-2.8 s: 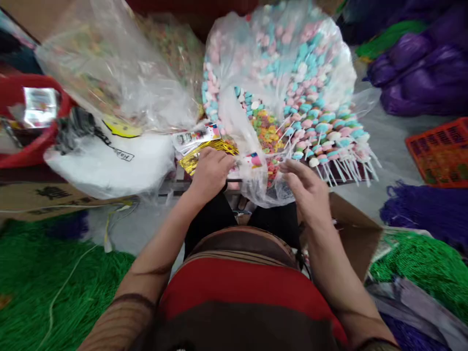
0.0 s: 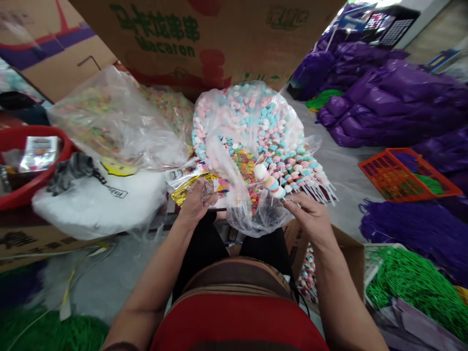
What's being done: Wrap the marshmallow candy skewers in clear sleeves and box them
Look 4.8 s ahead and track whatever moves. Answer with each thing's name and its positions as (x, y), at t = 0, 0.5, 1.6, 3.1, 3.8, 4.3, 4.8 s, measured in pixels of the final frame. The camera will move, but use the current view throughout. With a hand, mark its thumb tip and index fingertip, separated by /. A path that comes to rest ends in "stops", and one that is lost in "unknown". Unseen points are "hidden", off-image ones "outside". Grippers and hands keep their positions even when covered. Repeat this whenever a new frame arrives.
clear printed plastic sleeve: (218, 189) (217, 193) (224, 191) (229, 201) (214, 194) (223, 197) (224, 195)
marshmallow candy skewer: (273, 186) (257, 199) (268, 194) (232, 189) (265, 202) (264, 203) (268, 200)
left hand: (203, 178)/(205, 188) (203, 182)/(206, 191) (215, 184)/(213, 195) (235, 197)/(230, 205) (210, 184)/(207, 197) (218, 186)/(213, 198) (217, 186)/(213, 197)
right hand: (283, 203)/(281, 202) (279, 209)/(275, 210) (293, 206)/(290, 205) (250, 203)/(246, 210) (289, 213)/(283, 215) stops

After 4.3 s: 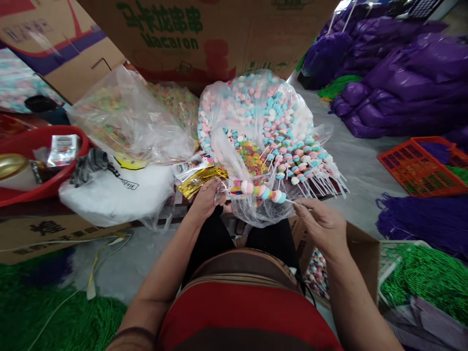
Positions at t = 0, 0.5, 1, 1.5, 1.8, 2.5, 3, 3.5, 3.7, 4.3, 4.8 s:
clear printed plastic sleeve: (228, 187) (229, 185) (229, 187) (229, 187) (229, 188) (229, 191) (231, 193) (233, 194) (237, 195) (238, 192) (235, 191)
marshmallow candy skewer: (269, 194) (273, 191) (271, 193) (273, 194) (273, 196) (270, 201) (270, 201) (264, 202) (263, 202) (261, 200) (254, 203)
left hand: (222, 176)/(218, 189) (221, 177)/(219, 189) (222, 177)/(219, 188) (223, 177)/(220, 189) (225, 178)/(221, 191) (225, 174)/(221, 192) (228, 180)/(223, 192) (227, 181)/(222, 194) (233, 185)/(223, 198) (212, 190)/(234, 183) (237, 191)/(240, 187)
right hand: (295, 204)/(291, 205) (295, 205)/(292, 203) (296, 208)/(292, 206) (298, 208)/(295, 208) (298, 209)/(295, 210) (295, 210)/(293, 211) (296, 209)/(293, 209) (291, 210)/(287, 211) (289, 212)/(286, 214) (285, 210)/(280, 222) (282, 215)/(270, 221)

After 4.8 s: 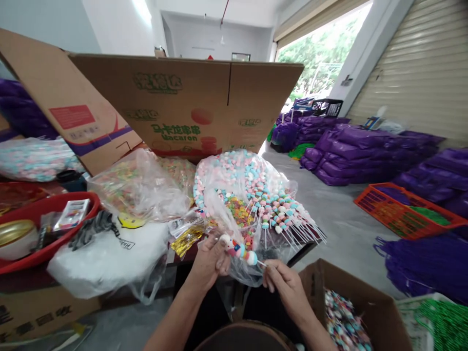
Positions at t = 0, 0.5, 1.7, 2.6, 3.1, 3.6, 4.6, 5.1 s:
clear printed plastic sleeve: (225, 241) (225, 245) (223, 230) (214, 226) (211, 223) (212, 228) (210, 230) (219, 227)
marshmallow candy skewer: (244, 253) (240, 256) (238, 247) (233, 242) (228, 245) (229, 245) (228, 244) (225, 241)
left hand: (226, 240)/(229, 237) (221, 248)/(229, 223) (227, 212)/(227, 224) (209, 210)/(218, 213) (209, 212)/(218, 214) (210, 212)/(218, 223) (202, 215)/(210, 221) (222, 218)/(220, 220)
right hand: (268, 264)/(260, 273) (262, 272)/(253, 283) (254, 259)/(253, 265) (248, 256)/(246, 257) (245, 254)/(242, 269) (244, 254)/(243, 268) (246, 252)/(244, 257) (243, 254)/(236, 261)

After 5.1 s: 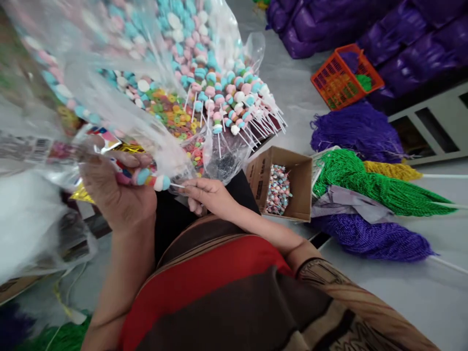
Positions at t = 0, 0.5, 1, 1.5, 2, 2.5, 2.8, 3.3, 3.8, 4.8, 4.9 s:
clear printed plastic sleeve: (106, 168) (118, 159) (121, 162) (99, 161) (90, 172) (74, 179) (88, 174) (108, 127) (99, 174) (94, 166) (89, 162)
marshmallow candy skewer: (145, 178) (157, 170) (170, 171) (165, 172) (160, 178) (157, 183) (153, 179) (156, 162) (152, 180) (153, 172) (155, 170)
left hand: (95, 148)/(106, 152) (75, 128)/(100, 128) (80, 141)/(114, 146) (102, 167)/(116, 140) (83, 149)/(123, 164) (28, 167)/(88, 147) (92, 153)/(125, 171) (51, 188)/(86, 141) (66, 141)/(91, 143) (30, 143)/(48, 145) (31, 146)/(38, 149)
right hand: (180, 187)/(177, 193) (199, 177)/(195, 181) (197, 176)/(198, 189) (188, 183)/(188, 187) (177, 188)/(183, 198) (175, 193)/(186, 204) (172, 190)/(176, 201) (178, 193)/(178, 197) (180, 192)/(184, 196) (180, 188)/(184, 191) (183, 186)/(187, 191)

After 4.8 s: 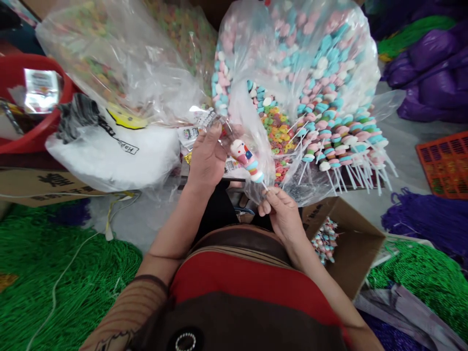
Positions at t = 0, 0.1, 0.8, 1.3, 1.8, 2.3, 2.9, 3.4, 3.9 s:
clear printed plastic sleeve: (233, 144) (228, 140) (230, 146) (230, 151) (226, 147) (221, 145) (211, 142) (222, 144) (224, 148)
marshmallow candy skewer: (252, 166) (253, 165) (250, 167) (251, 169) (247, 166) (241, 163) (232, 159) (237, 166) (242, 170)
left hand: (216, 115)/(223, 120) (209, 116)/(215, 120) (217, 126)/(223, 129) (222, 132)/(229, 133) (220, 132)/(229, 130) (220, 133)/(224, 126) (201, 132)/(210, 121) (218, 136)/(226, 132) (218, 139)/(226, 129)
right hand: (268, 190)/(264, 194) (272, 190)/(266, 195) (273, 190)/(263, 201) (275, 188)/(264, 197) (264, 187)/(261, 185) (263, 179)/(258, 190) (246, 180)/(249, 191) (232, 173)/(241, 146) (230, 169)/(238, 172)

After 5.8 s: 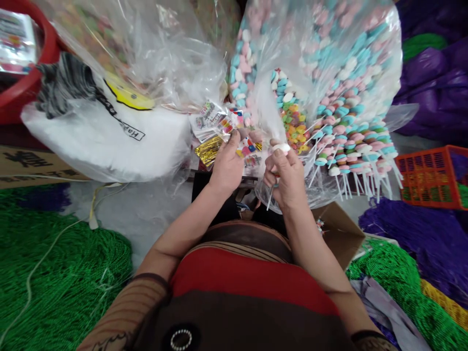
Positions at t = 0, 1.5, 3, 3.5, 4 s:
clear printed plastic sleeve: (236, 138) (254, 160) stops
marshmallow candy skewer: (276, 171) (289, 174) (278, 171) (283, 169) (281, 165)
left hand: (239, 129)/(247, 124) (255, 138)/(245, 138) (248, 144)/(241, 158) (255, 147)/(243, 153) (253, 146)/(244, 156)
right hand: (269, 148)/(262, 142) (312, 141)/(276, 150) (268, 156)/(275, 143) stops

